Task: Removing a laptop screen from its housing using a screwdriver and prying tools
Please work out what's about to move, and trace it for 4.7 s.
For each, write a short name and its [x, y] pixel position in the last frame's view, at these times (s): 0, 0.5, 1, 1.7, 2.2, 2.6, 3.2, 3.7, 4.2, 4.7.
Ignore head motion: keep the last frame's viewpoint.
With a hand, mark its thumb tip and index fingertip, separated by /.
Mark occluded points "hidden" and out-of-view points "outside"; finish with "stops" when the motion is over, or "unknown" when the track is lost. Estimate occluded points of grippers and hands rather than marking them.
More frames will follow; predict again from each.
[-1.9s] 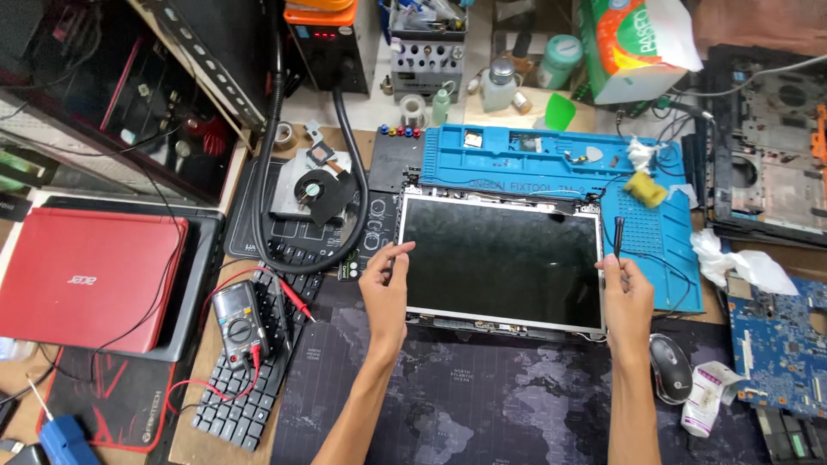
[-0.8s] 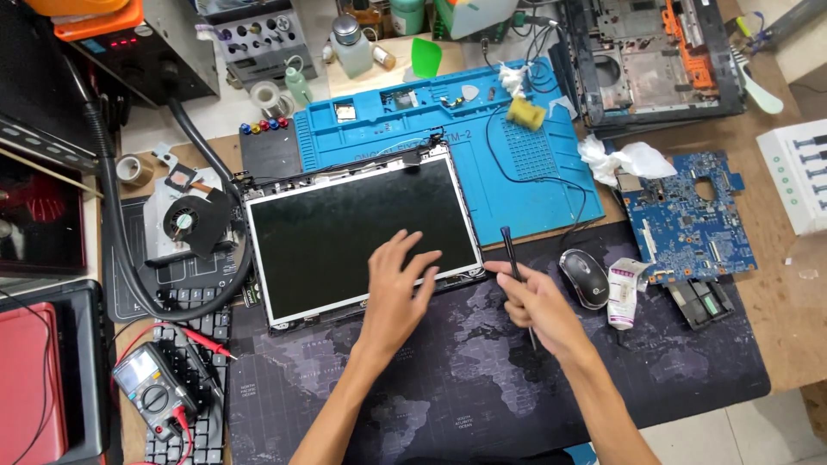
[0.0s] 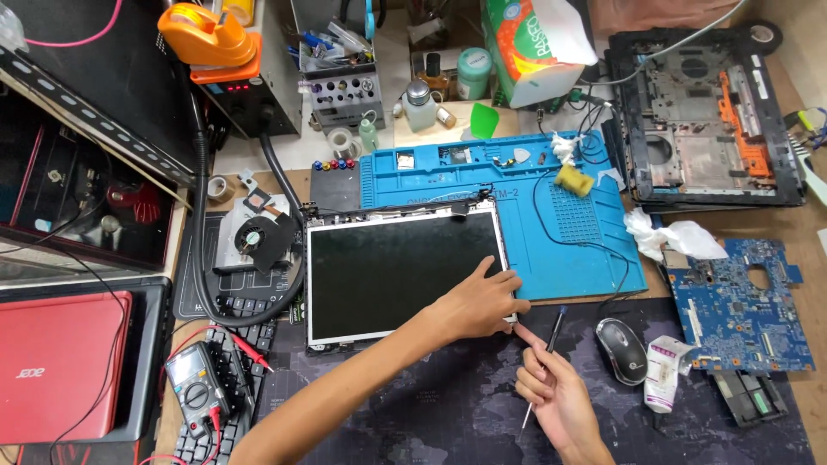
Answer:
black screwdriver with blue cap: [547, 357] [545, 358] [549, 355] [561, 348] [610, 292] stops
left hand: [506, 331]/[521, 310] [509, 328]/[517, 304] [510, 332]/[515, 302] [512, 332]/[511, 302] [510, 311]/[506, 303] [510, 304]/[510, 302] [510, 303]/[510, 301] [514, 301]/[516, 295] [511, 291]/[520, 289] [510, 292]/[520, 291]
right hand: [537, 345]/[517, 324] [536, 345]/[516, 324] [538, 343]/[517, 325] [570, 330]/[546, 322] [633, 290]/[664, 276] [624, 291]/[675, 282] [623, 291]/[673, 282] [633, 290]/[682, 292] stops

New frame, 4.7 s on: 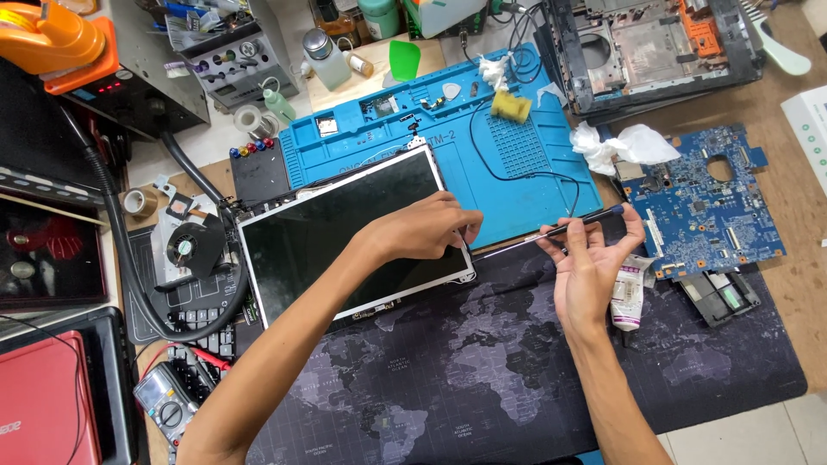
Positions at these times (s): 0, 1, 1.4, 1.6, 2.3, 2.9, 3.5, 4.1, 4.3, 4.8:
left hand: [455, 246]/[464, 244] [456, 246]/[462, 245] [455, 246]/[461, 244] [456, 247]/[462, 245] [455, 246]/[461, 244] [437, 236]/[458, 246] [457, 247]/[457, 248] [469, 246]/[462, 244] stops
right hand: [579, 220]/[628, 207] [581, 221]/[630, 210] [582, 221]/[632, 209] [581, 221]/[631, 210] [580, 220]/[631, 210] [596, 222]/[626, 219] [605, 218]/[627, 220] [602, 219]/[625, 218] [605, 220]/[622, 216] [597, 224]/[623, 210]

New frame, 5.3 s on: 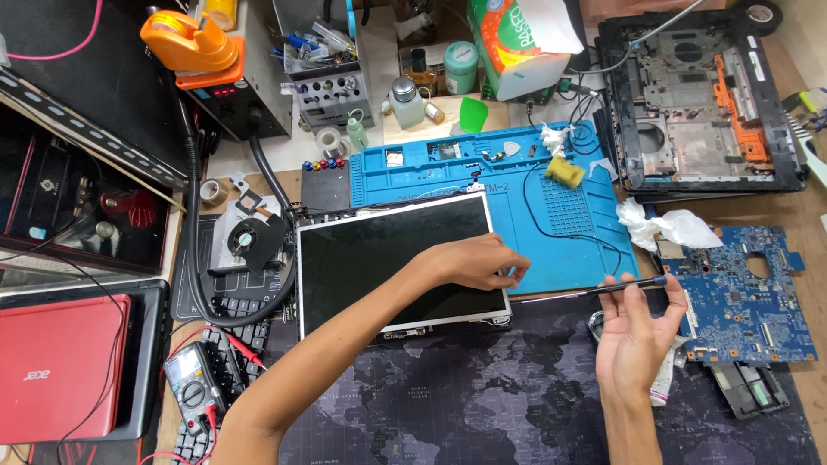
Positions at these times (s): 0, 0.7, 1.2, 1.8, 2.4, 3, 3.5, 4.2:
black screwdriver with blue cap: [597, 289] [602, 288] [596, 283] [602, 292] [599, 292] [599, 290] [604, 295] [624, 309]
left hand: [514, 286]/[509, 286] [517, 289]/[511, 286] [514, 287]/[506, 286] [507, 302]/[505, 296] [509, 300]/[507, 298] stops
right hand: [633, 289]/[668, 278] [641, 287]/[679, 284] [632, 282]/[671, 282] [641, 289]/[677, 285] [636, 289]/[672, 285] [639, 288]/[674, 284] [640, 287]/[678, 289] [661, 290]/[697, 278]

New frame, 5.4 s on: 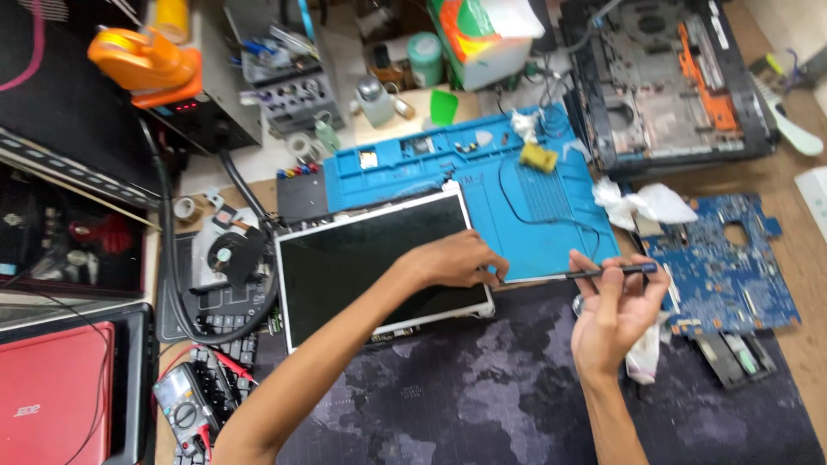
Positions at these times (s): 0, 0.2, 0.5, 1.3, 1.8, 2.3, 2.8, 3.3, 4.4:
black screwdriver with blue cap: [585, 274] [603, 287] [525, 303] [518, 305] [535, 287] [529, 288] [528, 290] [521, 295] [460, 122]
thin white strip: hidden hidden hidden [491, 228] [513, 208] [504, 213] [505, 216] [492, 217] [413, 70]
left hand: [498, 288]/[498, 280] [498, 276]/[493, 278] [499, 269]/[494, 272] [447, 256]/[449, 264] [400, 213]/[404, 229] [432, 142]/[432, 138] [394, 188]/[400, 175] [385, 336]/[384, 321] [384, 333]/[385, 319]
right hand: [618, 267]/[640, 261] [640, 267]/[649, 256] [494, 287]/[488, 281] [494, 283]/[492, 284] [513, 265]/[510, 268] [506, 264]/[500, 259] [508, 265]/[499, 257] [497, 274]/[491, 263] [449, 120]/[445, 110]

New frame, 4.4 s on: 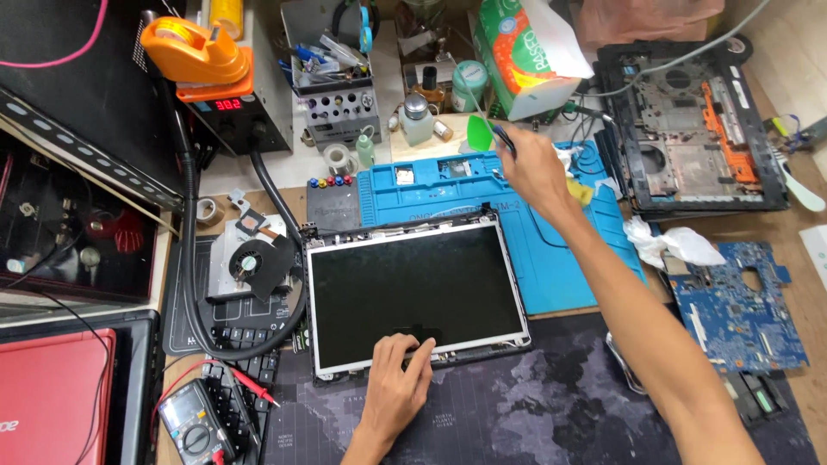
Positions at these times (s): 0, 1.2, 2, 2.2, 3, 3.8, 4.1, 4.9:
laptop screen in black housing: [415, 296] [416, 295] [412, 300] [410, 304] [403, 303] [461, 359] [428, 346] [388, 318]
black screwdriver with blue cap: [510, 149] [553, 329] [541, 337] [548, 337] [519, 378] [562, 333] [566, 362] [531, 325]
left hand: [424, 354]/[429, 341] [325, 325]/[321, 311] [287, 301]/[284, 286] [296, 288]/[288, 277] [325, 349]/[314, 337] [301, 381]/[374, 343] [372, 374]/[366, 363] [400, 374]/[397, 370]
right hand: [501, 145]/[496, 135] [524, 324]/[526, 306] [516, 334]/[527, 305] [519, 334]/[523, 307] [498, 366]/[482, 349] [540, 346]/[534, 328] [552, 306]/[521, 302] [501, 319]/[497, 314]

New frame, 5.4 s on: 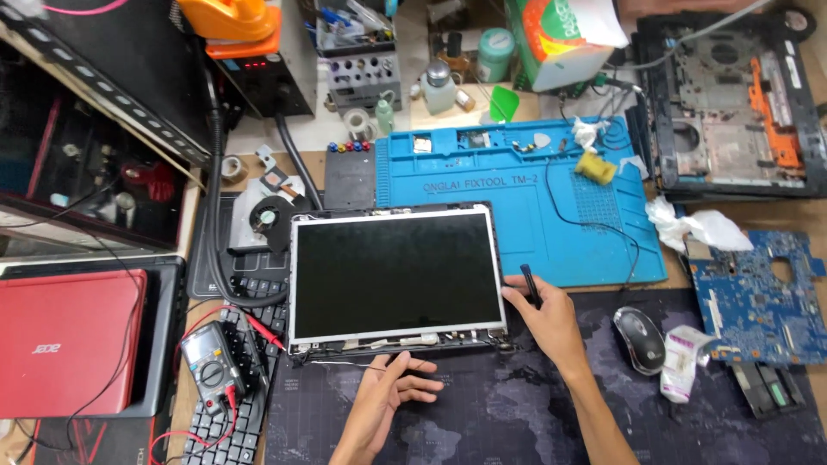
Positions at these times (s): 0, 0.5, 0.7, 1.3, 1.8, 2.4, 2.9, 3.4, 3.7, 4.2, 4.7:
black screwdriver with blue cap: [535, 297] [555, 278] [562, 227] [567, 210] [569, 209] [569, 205] [571, 204] [579, 203] [572, 201] stops
left hand: [408, 350]/[413, 361] [439, 403]/[416, 420] [465, 308]/[446, 314] [481, 229]/[475, 202] [479, 231]/[475, 198] [478, 229]/[478, 204] [477, 229]/[477, 204] [488, 215]/[486, 199] [499, 201]/[493, 205] stops
right hand: [506, 289]/[504, 282] [541, 233]/[515, 244] [570, 195]/[556, 180] [600, 201]/[595, 194] [607, 202]/[605, 196] [607, 198]/[605, 194] [610, 199]/[607, 195] [609, 199]/[644, 196] [599, 197]/[634, 193] stops

